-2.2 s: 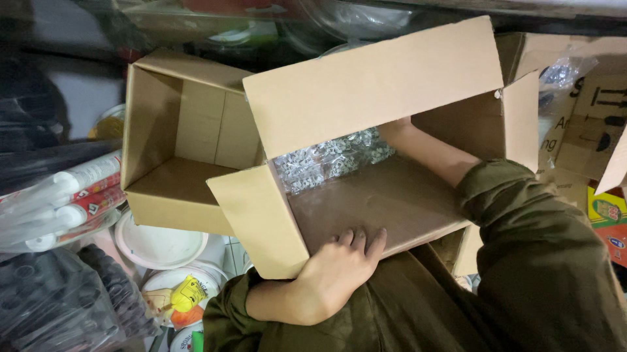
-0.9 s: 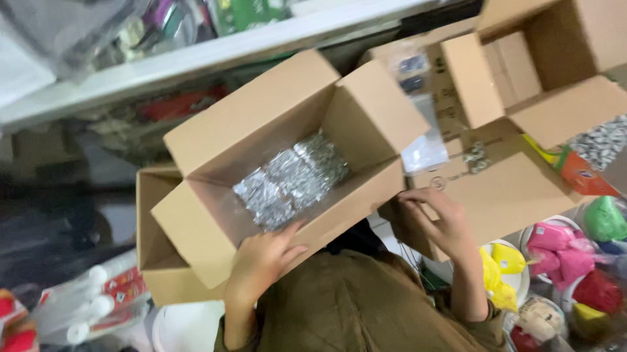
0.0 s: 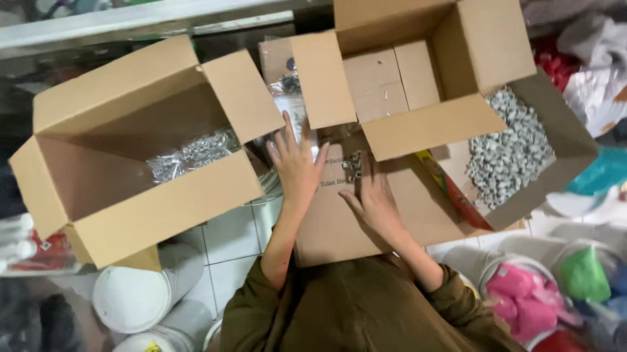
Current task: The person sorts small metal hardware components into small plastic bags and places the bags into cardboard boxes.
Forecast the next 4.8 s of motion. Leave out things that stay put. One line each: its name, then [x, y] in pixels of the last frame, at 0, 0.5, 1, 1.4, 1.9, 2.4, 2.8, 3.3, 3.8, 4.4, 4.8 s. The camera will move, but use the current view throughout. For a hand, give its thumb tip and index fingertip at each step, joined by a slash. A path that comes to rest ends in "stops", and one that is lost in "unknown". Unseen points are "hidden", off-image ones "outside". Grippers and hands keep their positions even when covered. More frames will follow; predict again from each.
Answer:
pack of clear plastic bags: [291, 119] [302, 170] [306, 195] [324, 201] [324, 212] [325, 211] [321, 215] [325, 212] [325, 213] [323, 217] [315, 223]
left hand: [326, 146]/[308, 123] [322, 203]/[311, 174] [329, 226]/[287, 193] [329, 230]/[310, 188] [327, 239]/[317, 184] [327, 237]/[315, 182] [323, 242]/[320, 184] [327, 240]/[319, 182] [324, 242]/[315, 182] [326, 242]/[322, 208] [313, 250]/[313, 221]
right hand: [340, 192]/[366, 153] [352, 171]/[340, 149] [360, 159]/[357, 148] [358, 200]/[354, 185] [349, 238]/[326, 216] [349, 228]/[343, 219] [347, 231]/[335, 222] [352, 228]/[345, 221] [361, 231]/[359, 228] [382, 222]/[382, 215] [392, 219]/[394, 207]

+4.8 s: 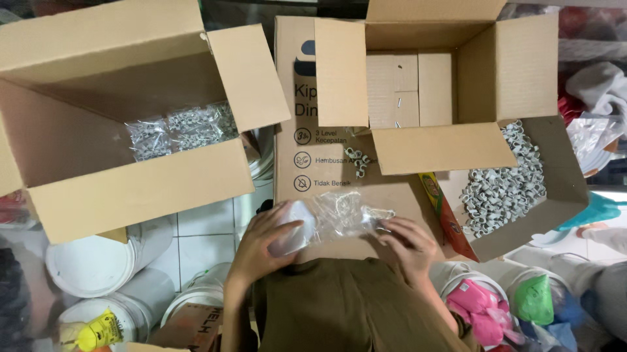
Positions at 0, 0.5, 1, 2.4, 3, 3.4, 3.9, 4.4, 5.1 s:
pack of clear plastic bags: [302, 225] [307, 143] [299, 119] stops
small clear plastic bag: [351, 215] [355, 204] [357, 229] [337, 222] [344, 212] [340, 221] [341, 210] [337, 210] [335, 208]
small grey cable clip: [390, 208] [390, 208] [390, 208] [390, 208] [390, 208] [390, 208] [395, 210] [363, 182] [349, 205]
left hand: [294, 252]/[300, 222] [329, 161]/[306, 132] [333, 166]/[322, 141] [333, 226]/[334, 220] [331, 213]/[329, 205] [346, 241]/[338, 195] [349, 223]/[341, 193] [348, 222]/[340, 189] [348, 222]/[339, 187]
right hand: [382, 235]/[388, 223] [403, 221]/[406, 215] [385, 234]/[393, 228] [360, 225]/[359, 221] [359, 216]/[363, 213] [350, 223]/[338, 205] [385, 216]/[388, 200] [359, 185]/[361, 172] [351, 209]/[352, 199]

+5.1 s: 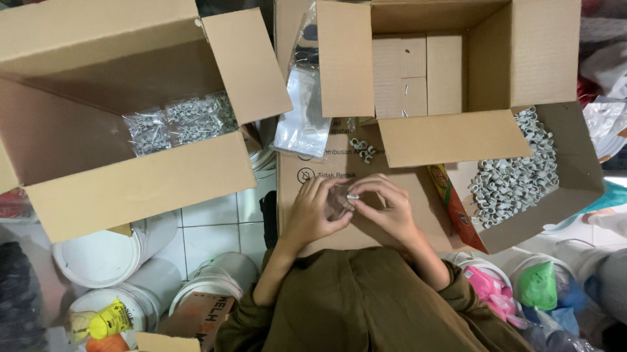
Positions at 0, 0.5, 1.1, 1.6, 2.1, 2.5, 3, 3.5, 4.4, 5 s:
small grey cable clip: [352, 198] [331, 214] hidden hidden hidden hidden hidden hidden hidden hidden
small bunch of grey cable clips: [367, 154] [367, 154] [389, 175] [338, 207] hidden hidden hidden hidden hidden hidden
small bunch of grey cable clips: [357, 144] [357, 144] [357, 144] [357, 144] [357, 144] [366, 163] [380, 189] [338, 205] hidden hidden
small grey cable clip: hidden hidden hidden hidden hidden [347, 156] [347, 156] [347, 156] [364, 169] [371, 171]
right hand: [354, 202]/[356, 192] [369, 167]/[373, 146] [399, 176]/[392, 174] [361, 204]/[349, 191] [372, 173]/[377, 154] [360, 164]/[364, 152] [392, 187]/[385, 179] [359, 206]/[352, 194] [362, 176]/[364, 166] [364, 174]/[362, 164]

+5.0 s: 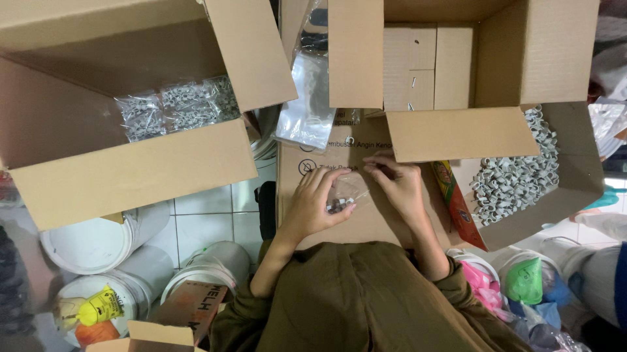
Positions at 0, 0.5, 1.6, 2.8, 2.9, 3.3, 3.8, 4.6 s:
small grey cable clip: [377, 166] [378, 167] [374, 183] [350, 194] [349, 193] hidden hidden hidden
small grey cable clip: [350, 140] [350, 140] [350, 140] [350, 140] [350, 140] [350, 140] [363, 170] hidden
left hand: [353, 207]/[346, 170] [353, 206]/[347, 171] [353, 207]/[347, 170] [352, 208]/[342, 171] [352, 208]/[342, 171] [351, 205]/[344, 173] [348, 196]/[345, 175] [333, 192]/[333, 185]
right hand: [370, 169]/[368, 158] [372, 170]/[373, 165] [370, 196]/[368, 186] [358, 188]/[364, 188] [357, 188]/[365, 189] [364, 162]/[356, 142] [372, 172]/[371, 165] [356, 227]/[361, 175]

